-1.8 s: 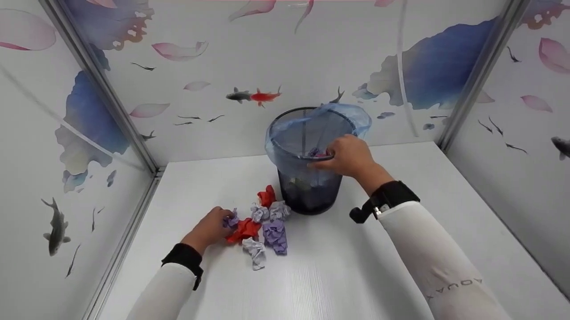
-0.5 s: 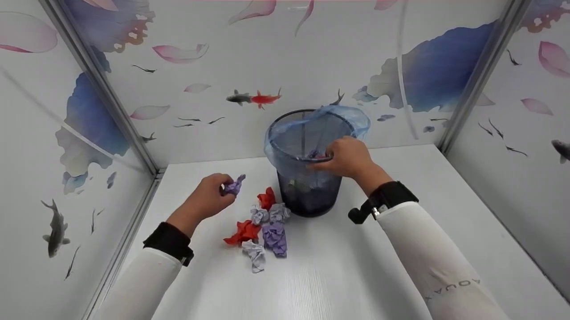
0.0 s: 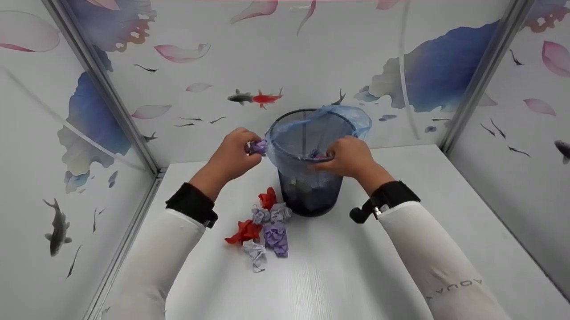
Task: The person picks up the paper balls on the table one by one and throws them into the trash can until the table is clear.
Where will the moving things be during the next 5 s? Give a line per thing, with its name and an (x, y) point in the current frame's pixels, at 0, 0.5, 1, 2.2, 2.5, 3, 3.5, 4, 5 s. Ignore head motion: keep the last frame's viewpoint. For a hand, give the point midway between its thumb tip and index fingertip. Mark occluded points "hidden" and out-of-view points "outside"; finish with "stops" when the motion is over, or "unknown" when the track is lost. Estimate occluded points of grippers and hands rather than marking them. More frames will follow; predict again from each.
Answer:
small purple paper ball: (257, 147) (285, 139) (296, 135) hidden hidden hidden hidden hidden hidden
red paper ball: (244, 232) (244, 232) (244, 232) (244, 232) (244, 232) (246, 232) (247, 231) (243, 230) (239, 190)
left hand: (266, 152) (293, 142) (303, 139) (261, 165) (254, 194) (256, 224) (254, 231) (249, 233) (248, 195)

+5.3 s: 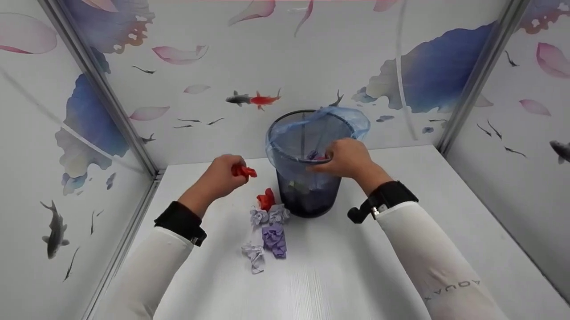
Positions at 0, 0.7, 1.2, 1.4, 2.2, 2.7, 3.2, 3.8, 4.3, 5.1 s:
red paper ball: (245, 172) (275, 133) (296, 125) (300, 127) (309, 156) stops
left hand: (252, 175) (281, 137) (301, 129) (304, 131) (311, 130) (292, 154) (268, 198) (263, 251) (260, 256) (257, 257)

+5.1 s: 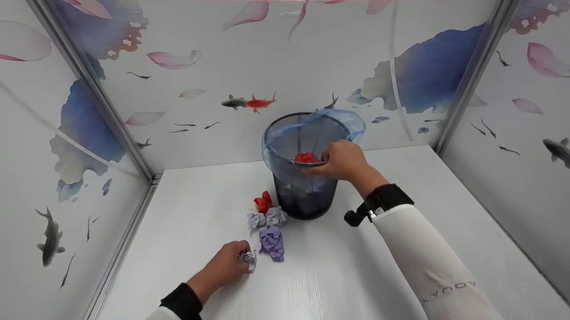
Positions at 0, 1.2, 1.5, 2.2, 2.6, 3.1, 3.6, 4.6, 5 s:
long white paper ball: (249, 259) (252, 189) (261, 167) (287, 127) (299, 126) (300, 129) hidden hidden hidden
left hand: (255, 260) (260, 192) (268, 170) (292, 129) (302, 127) (304, 127) (293, 136) (271, 212) (277, 234)

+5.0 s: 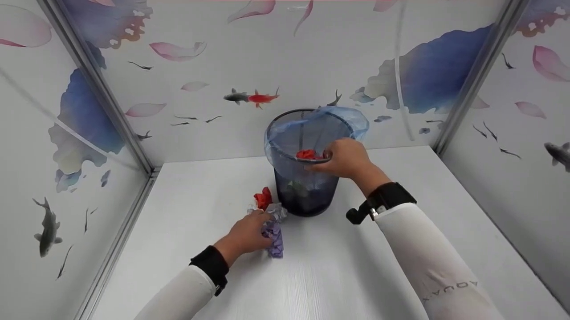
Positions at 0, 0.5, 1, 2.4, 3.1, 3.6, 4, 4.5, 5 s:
large purple paper ball: (273, 239) (269, 242) (268, 246) (252, 172) (278, 130) (296, 133) (304, 131) (307, 156) (307, 156)
left hand: (277, 230) (276, 234) (273, 238) (255, 166) (279, 126) (300, 129) (308, 129) (304, 124) (266, 146)

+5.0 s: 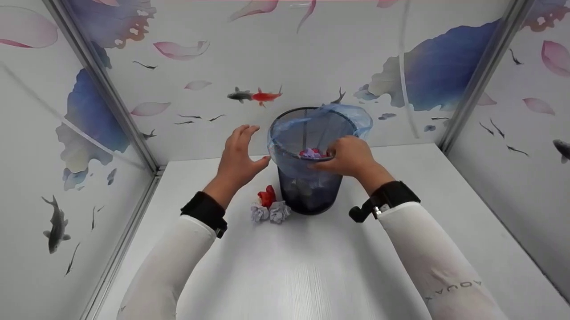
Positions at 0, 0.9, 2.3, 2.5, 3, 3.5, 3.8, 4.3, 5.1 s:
small white paper ball: (259, 212) (261, 212) (252, 197) (250, 182) (263, 141) (291, 125) (301, 122) (301, 153) (301, 153)
left hand: (269, 145) (266, 210) (261, 199) (260, 185) (271, 145) (299, 130) (306, 127) (312, 117) (277, 165)

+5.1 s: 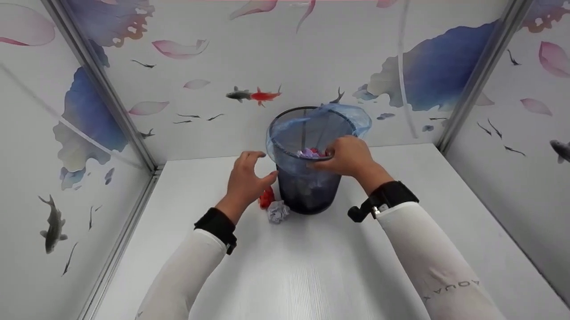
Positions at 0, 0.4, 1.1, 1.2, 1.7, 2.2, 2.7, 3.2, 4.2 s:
round grey-white paper ball: (278, 212) (278, 212) (281, 212) (281, 212) (281, 215) (277, 218) (271, 202) (262, 161) (303, 123)
left hand: (276, 164) (284, 198) (287, 212) (286, 213) (287, 216) (284, 219) (278, 205) (268, 165) (309, 126)

